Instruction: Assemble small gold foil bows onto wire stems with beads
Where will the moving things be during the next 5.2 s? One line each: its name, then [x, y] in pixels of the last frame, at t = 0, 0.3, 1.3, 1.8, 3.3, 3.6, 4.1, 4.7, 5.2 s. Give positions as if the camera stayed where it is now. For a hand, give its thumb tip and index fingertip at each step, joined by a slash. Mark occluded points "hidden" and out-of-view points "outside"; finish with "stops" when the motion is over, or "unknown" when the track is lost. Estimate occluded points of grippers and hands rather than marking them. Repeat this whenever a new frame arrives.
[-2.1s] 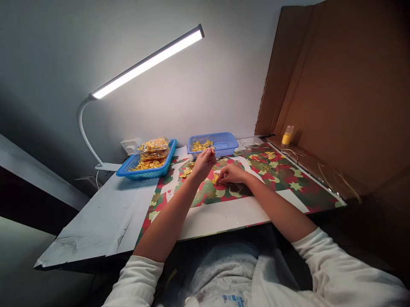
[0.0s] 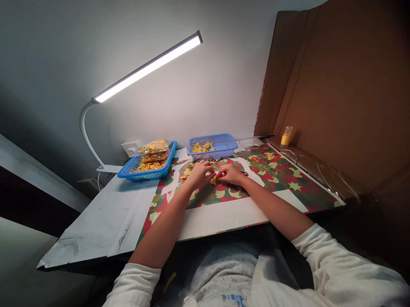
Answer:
left hand: [217, 174]/[213, 178] [218, 174]/[214, 177] [216, 170]/[213, 174] [210, 168]/[208, 173] [214, 169]/[211, 174] [215, 170]/[212, 174] [218, 170]/[214, 175] [213, 172]/[207, 174] [211, 178]/[210, 180]

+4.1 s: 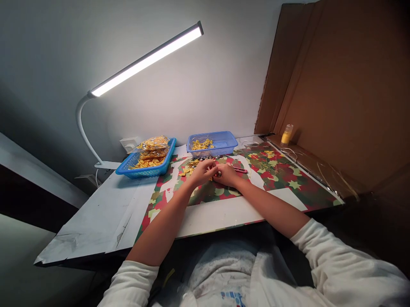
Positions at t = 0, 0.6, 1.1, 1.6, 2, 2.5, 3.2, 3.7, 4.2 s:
left hand: [217, 167]/[214, 173] [213, 169]/[207, 172] [210, 176]/[209, 177] [209, 176]/[207, 178] [210, 176]/[206, 179] [210, 175]/[208, 178] [213, 173]/[210, 178] stops

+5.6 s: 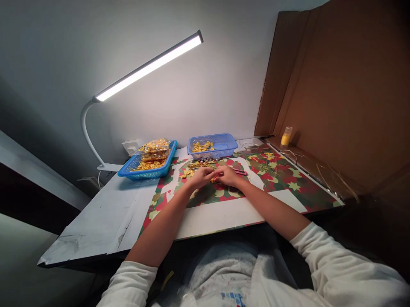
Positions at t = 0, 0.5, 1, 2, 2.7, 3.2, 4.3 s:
gold foil bow with beaded stem: [213, 179] [211, 179] [212, 178] [212, 178] [212, 178] [212, 179] [214, 165]
red-handled thread snips: [240, 172] [235, 168] [230, 163] [220, 175] [227, 167] [228, 167] [237, 167]
left hand: [218, 173]/[210, 179] [214, 169]/[204, 175] [207, 167]/[201, 174] [207, 167]/[200, 174] [203, 167]/[199, 174] [215, 174]/[209, 177] [214, 166]/[211, 164]
right hand: [215, 179]/[214, 180] [227, 167]/[234, 163] [227, 163]/[228, 166] [218, 176]/[226, 181] [222, 169]/[226, 171] [226, 168]/[227, 166] [216, 168]/[221, 167]

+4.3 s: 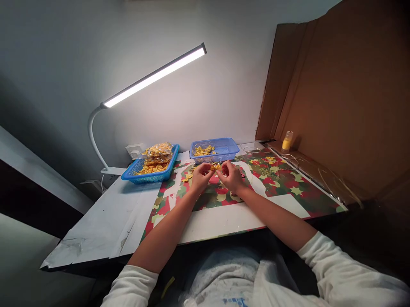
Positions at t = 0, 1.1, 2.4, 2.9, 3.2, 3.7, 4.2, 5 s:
gold foil bow with beaded stem: [216, 169] [216, 173] [217, 173] [218, 179] [215, 189] [213, 203] [215, 209] [215, 207]
left hand: [215, 170]/[213, 168] [213, 175]/[214, 174] [218, 173]/[214, 180] [213, 178]/[213, 189] [213, 189]/[212, 199] [211, 208]/[213, 207] [218, 214]/[211, 213] [217, 215]/[219, 216]
right hand: [218, 171]/[222, 171] [220, 173]/[223, 179] [219, 174]/[223, 179] [221, 179]/[225, 186] [219, 188]/[226, 195] [221, 203]/[229, 210] [225, 212]/[225, 215] [214, 204]/[219, 213]

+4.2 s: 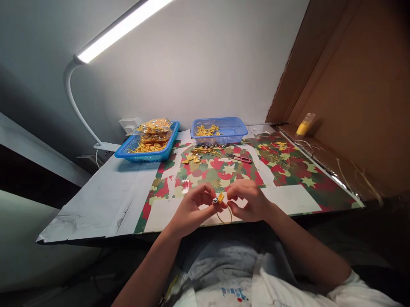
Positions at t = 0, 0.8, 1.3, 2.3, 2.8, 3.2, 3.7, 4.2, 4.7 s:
gold foil bow with beaded stem: [220, 200] [220, 197] [222, 199] [215, 189] stops
red-handled thread snips: [241, 159] [241, 159] [240, 157] [230, 192] [230, 193] [230, 193] [233, 187] [231, 195] [230, 196]
left hand: [223, 204]/[214, 201] [221, 204]/[222, 205] [223, 201]/[221, 202] [221, 194]/[215, 196] [222, 195]/[212, 196] [223, 195]/[212, 196] [214, 192]/[210, 190] [217, 195]/[212, 190] [219, 195]/[213, 191]
right hand: [230, 202]/[230, 205] [218, 193]/[223, 202] [238, 159]/[244, 158] [229, 195]/[226, 196] [230, 196]/[229, 198] [231, 194]/[230, 199] [235, 189]/[234, 192] [229, 200]/[231, 194] [230, 200]/[230, 195]

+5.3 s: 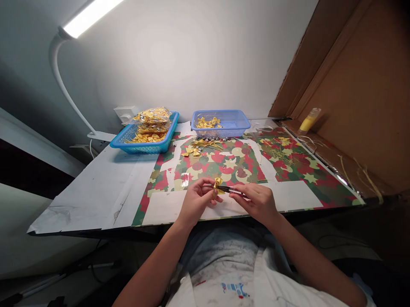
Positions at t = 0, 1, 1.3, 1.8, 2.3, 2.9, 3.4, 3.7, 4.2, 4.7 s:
gold foil bow with beaded stem: [218, 186] [217, 185] [218, 187] [224, 183] [226, 175] [216, 152] [226, 124] hidden hidden hidden
red-handled thread snips: [233, 191] [242, 179] [248, 174] hidden hidden hidden [252, 177] stops
left hand: [221, 189]/[215, 186] [219, 185]/[214, 185] [222, 189]/[215, 184] [222, 190]/[218, 190] [222, 175]/[218, 176] [216, 151]/[212, 162] [205, 152]/[201, 162] [193, 153]/[192, 149] [191, 156]/[192, 152] [197, 156]/[198, 149]
right hand: [232, 195]/[231, 191] [240, 183]/[241, 179] [246, 175]/[249, 175] [225, 193]/[231, 187] [233, 172]/[235, 179] [219, 150]/[223, 156] [227, 118]/[229, 124] [223, 142]/[224, 142] [201, 154]/[205, 154] [203, 145]/[206, 147]

